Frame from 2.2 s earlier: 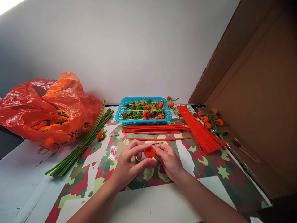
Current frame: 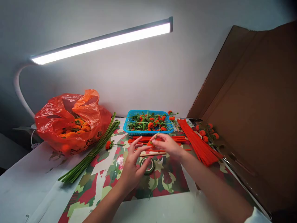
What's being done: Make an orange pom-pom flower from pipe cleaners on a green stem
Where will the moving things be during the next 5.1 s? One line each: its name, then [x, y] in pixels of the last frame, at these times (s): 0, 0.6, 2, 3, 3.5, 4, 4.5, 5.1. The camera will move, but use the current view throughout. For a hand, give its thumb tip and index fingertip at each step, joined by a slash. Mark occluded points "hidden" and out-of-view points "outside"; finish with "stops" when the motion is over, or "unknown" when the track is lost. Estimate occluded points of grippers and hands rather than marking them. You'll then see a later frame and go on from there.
orange pom-pom flower head: [152, 143] [159, 118] hidden hidden hidden hidden hidden hidden
green stem with several orange flowers: [154, 120] [154, 120] [162, 107] [142, 108] [149, 112] [147, 113] [149, 114] [151, 115]
left hand: [148, 156]/[151, 149] [147, 156]/[148, 152] [128, 141]/[121, 128] [133, 141]/[136, 145] [138, 146]/[141, 151] stops
right hand: [152, 139]/[151, 140] [161, 119]/[160, 118] [167, 105]/[163, 108] [150, 121]/[148, 119] [153, 120]/[152, 116] [145, 134]/[145, 129] [150, 129]/[146, 127] [151, 128]/[147, 126]

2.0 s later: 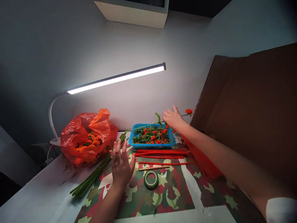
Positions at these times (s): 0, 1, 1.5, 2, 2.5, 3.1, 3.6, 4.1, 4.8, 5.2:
green stem with several orange flowers: [163, 121] [145, 122] [151, 125] [150, 127] [152, 128] [153, 128] [151, 125] [158, 125] [153, 122] [155, 124]
left hand: [133, 153]/[128, 141] [138, 153]/[141, 157] [142, 157]/[145, 163] [143, 158]/[146, 163] [143, 158]/[146, 164] [144, 158]/[147, 163] [144, 158]/[147, 162] [145, 158]/[146, 163] [139, 153]/[142, 158] [133, 137]/[134, 138]
right hand: [167, 118]/[164, 121] [153, 134]/[152, 132] [156, 133]/[155, 129] [149, 146]/[149, 142] [153, 141]/[150, 139] [155, 140]/[151, 138] [146, 144]/[147, 134] [149, 140]/[147, 138] [151, 139]/[151, 138] [192, 123]/[185, 126]

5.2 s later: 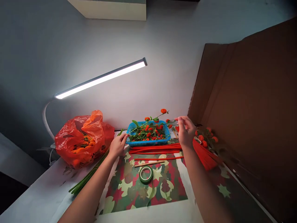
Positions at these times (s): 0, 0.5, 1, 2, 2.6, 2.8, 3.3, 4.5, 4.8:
orange pipe cleaner: hidden hidden hidden hidden hidden [136, 151] [136, 133] [124, 130] [138, 135]
orange pipe cleaner: hidden hidden hidden hidden hidden hidden hidden [166, 124] [148, 135]
left hand: [127, 136]/[129, 137] [130, 132]/[129, 127] [138, 159]/[140, 157] [132, 159]/[133, 155] [130, 157]/[132, 159] [125, 155]/[129, 152] [138, 134]/[141, 132] [128, 131]/[130, 129] [142, 136]/[144, 134]
right hand: [180, 118]/[174, 121] [188, 115]/[182, 119] [157, 150]/[156, 146] [147, 156]/[146, 155] [148, 159]/[147, 158] [150, 152]/[146, 152] [146, 139]/[142, 140] [166, 124]/[165, 126] [146, 136]/[146, 140]

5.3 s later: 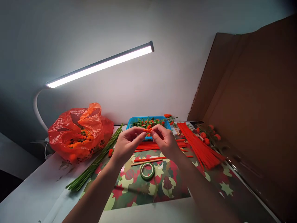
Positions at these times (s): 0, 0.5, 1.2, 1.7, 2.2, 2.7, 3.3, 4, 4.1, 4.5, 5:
orange pipe cleaner: [145, 132] [146, 132] [145, 135] [114, 145] [110, 145] [117, 148] [115, 148] [112, 148] [115, 148] [110, 155] [114, 148]
orange pipe cleaner: [152, 131] [152, 132] [153, 136] [174, 153] [159, 143] [161, 145] hidden hidden hidden hidden hidden
left hand: [147, 134]/[148, 133] [148, 132]/[146, 133] [148, 135]/[147, 137] [150, 141]/[149, 146] [147, 139]/[145, 142] [150, 140]/[153, 141] [152, 138]/[149, 144] [149, 139]/[150, 139] [150, 140]/[150, 140] [150, 141]/[150, 144] [150, 143]/[153, 143]
right hand: [151, 132]/[151, 136] [151, 132]/[151, 136] [152, 133]/[152, 139] [153, 143]/[153, 144] [152, 139]/[154, 144] [155, 135]/[157, 143] [153, 137]/[153, 141] [153, 136]/[155, 140] [154, 136]/[155, 140] [153, 137]/[154, 141] [152, 140]/[156, 143]

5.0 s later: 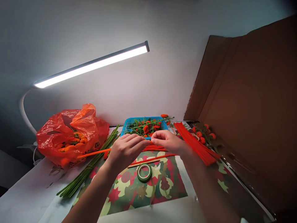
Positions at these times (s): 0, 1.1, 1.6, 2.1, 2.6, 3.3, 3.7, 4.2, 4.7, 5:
orange pipe cleaner: [109, 150] [104, 148] [105, 148] [103, 151] [104, 156] [125, 177] [123, 185] [129, 177] [109, 165] [113, 129]
left hand: [147, 144]/[150, 144] [145, 145]/[150, 146] [146, 146]/[152, 146] [147, 143]/[148, 144] [146, 143]/[146, 144] [143, 155]/[144, 161] [149, 154]/[144, 160] [148, 145]/[148, 152] [148, 142]/[148, 138] [145, 135]/[144, 137]
right hand: [149, 141]/[152, 144] [153, 142]/[153, 146] [153, 143]/[155, 146] [150, 140]/[152, 143] [151, 139]/[153, 144] [151, 150]/[153, 156] [150, 151]/[151, 154] [152, 142]/[154, 146] [150, 136]/[152, 142] [146, 136]/[147, 141]

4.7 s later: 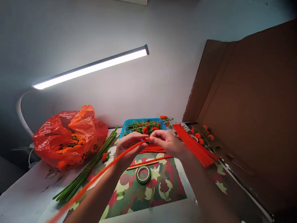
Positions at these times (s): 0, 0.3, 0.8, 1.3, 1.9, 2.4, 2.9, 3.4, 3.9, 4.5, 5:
orange pipe cleaner: [108, 167] [113, 131] [118, 122] [123, 117] [119, 114] [112, 122] [97, 120] [94, 119] [85, 132] [91, 139] [92, 139]
orange pipe cleaner: hidden hidden [159, 151] [161, 158] [161, 157] [160, 156] [155, 154] hidden hidden hidden hidden
left hand: [147, 144]/[147, 140] [144, 137]/[143, 139] [146, 137]/[143, 140] [145, 139]/[144, 143] [145, 138]/[144, 141] [145, 142]/[144, 149] [145, 142]/[141, 152] [145, 141]/[141, 149] [147, 140]/[145, 147] [149, 144]/[147, 146] [147, 145]/[148, 144]
right hand: [149, 138]/[151, 143] [145, 138]/[146, 143] [145, 143]/[145, 148] [145, 146]/[146, 151] [144, 145]/[145, 148] [145, 148]/[146, 151] [143, 148]/[146, 153] [142, 147]/[143, 150] [147, 145]/[150, 149] [151, 146]/[155, 151] [149, 143]/[156, 148]

